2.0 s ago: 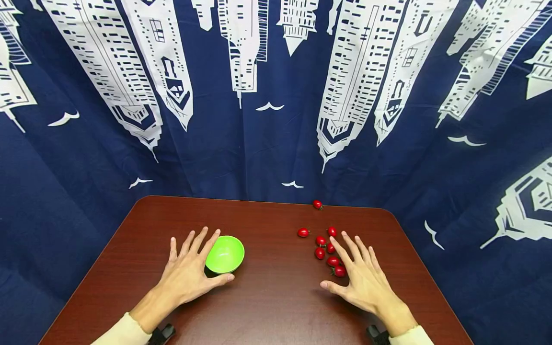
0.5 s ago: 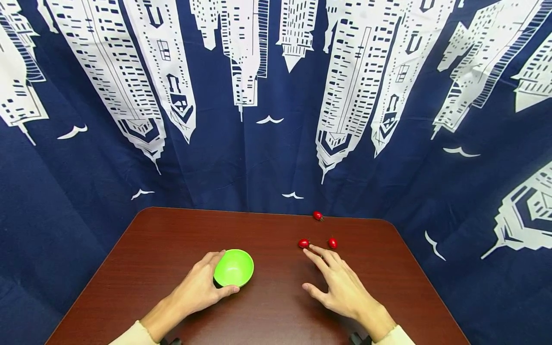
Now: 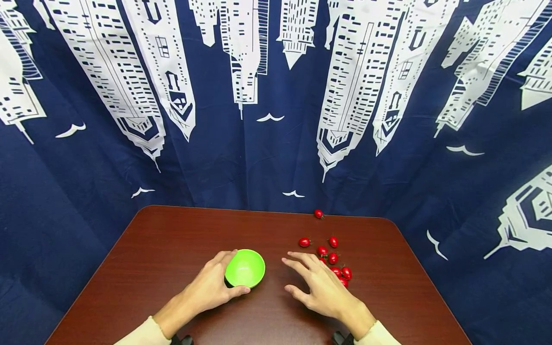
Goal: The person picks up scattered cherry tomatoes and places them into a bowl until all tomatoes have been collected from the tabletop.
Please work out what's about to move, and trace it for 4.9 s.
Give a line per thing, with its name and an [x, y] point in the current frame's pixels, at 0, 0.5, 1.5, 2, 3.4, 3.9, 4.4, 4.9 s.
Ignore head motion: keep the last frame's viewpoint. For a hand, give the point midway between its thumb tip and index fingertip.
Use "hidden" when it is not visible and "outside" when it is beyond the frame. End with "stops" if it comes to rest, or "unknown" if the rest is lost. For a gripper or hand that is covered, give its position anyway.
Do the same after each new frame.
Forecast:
small green bowl: [245, 269] [258, 270] stops
left hand: [250, 269] [262, 271] stops
right hand: [290, 274] [282, 277] [299, 250] [307, 240] stops

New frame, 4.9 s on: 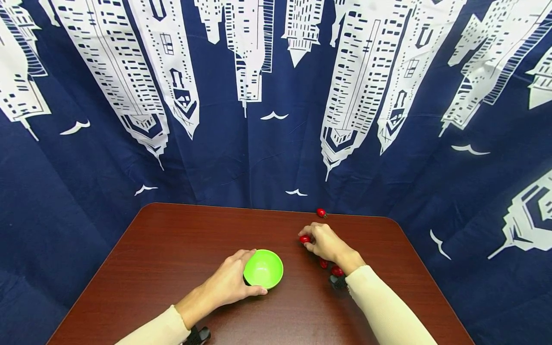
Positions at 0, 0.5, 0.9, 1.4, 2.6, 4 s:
red cherry tomato: [304, 240] [301, 238] [297, 238] [292, 241] [277, 247] [263, 259]
right hand: [309, 240] [306, 238] [301, 239] [296, 241] [280, 249] [268, 264]

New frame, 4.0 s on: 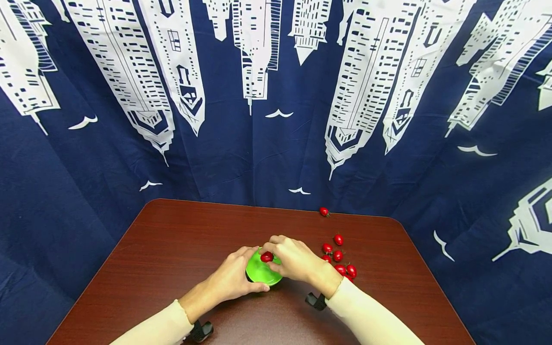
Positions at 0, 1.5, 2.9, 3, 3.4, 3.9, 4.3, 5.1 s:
red cherry tomato: [267, 257] [267, 270] stops
right hand: [271, 261] [278, 249] [313, 220] [315, 218] [322, 213] stops

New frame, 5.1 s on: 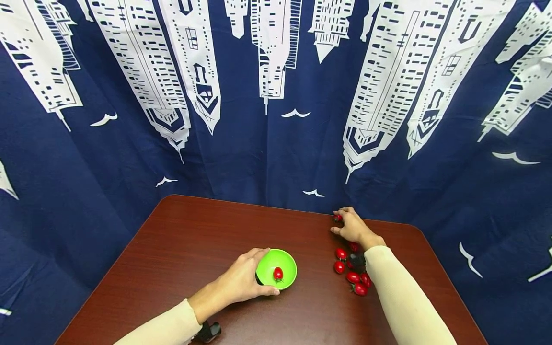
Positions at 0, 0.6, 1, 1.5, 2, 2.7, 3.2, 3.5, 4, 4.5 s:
red cherry tomato: [338, 218] [335, 227] [334, 230] [331, 232] [327, 233] [321, 237] [313, 240] [308, 245] [302, 250] [293, 255]
right hand: [338, 220] [334, 229] [334, 233] [332, 233] [329, 234] [322, 238] [314, 242] [308, 246] [302, 252] [294, 258]

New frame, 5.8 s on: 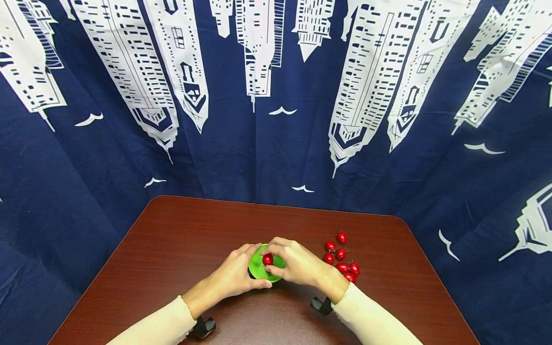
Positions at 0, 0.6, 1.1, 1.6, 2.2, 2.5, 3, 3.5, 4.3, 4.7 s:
right hand: [269, 262] [271, 261] [275, 259] [285, 258] [303, 257] [315, 257] [334, 256] [347, 264] [359, 269] [359, 270]

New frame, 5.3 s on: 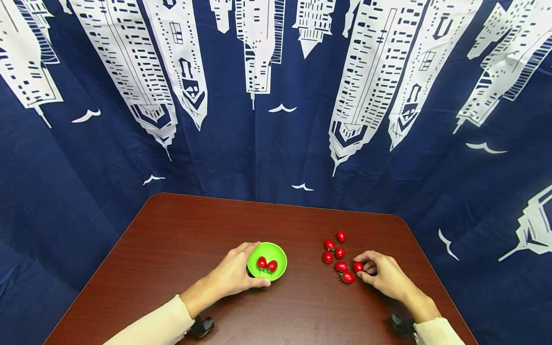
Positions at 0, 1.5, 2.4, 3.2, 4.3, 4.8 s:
red cherry tomato: [358, 267] [348, 255] [330, 254] [309, 248] [282, 246] [275, 248]
right hand: [362, 268] [352, 254] [333, 255] [312, 250] [286, 248] [279, 249]

